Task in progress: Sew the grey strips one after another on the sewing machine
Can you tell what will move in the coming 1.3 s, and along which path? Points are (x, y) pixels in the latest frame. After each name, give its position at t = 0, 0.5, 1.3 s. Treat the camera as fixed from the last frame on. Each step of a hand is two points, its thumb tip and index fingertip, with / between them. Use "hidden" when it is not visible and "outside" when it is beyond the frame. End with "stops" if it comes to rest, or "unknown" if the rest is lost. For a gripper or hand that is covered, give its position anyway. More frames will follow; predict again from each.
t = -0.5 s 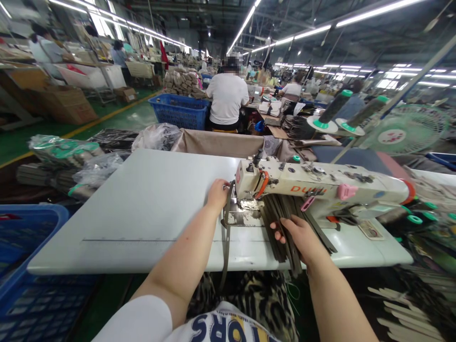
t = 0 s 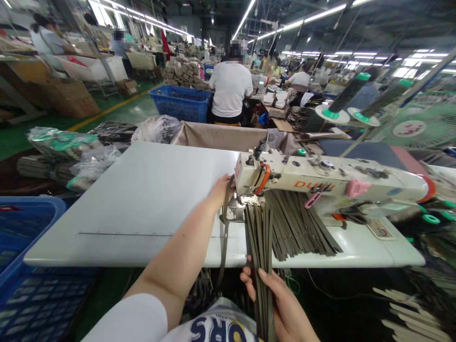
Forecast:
right hand: (255, 268)/(251, 263) (253, 271)/(244, 275) (250, 267)/(251, 279)

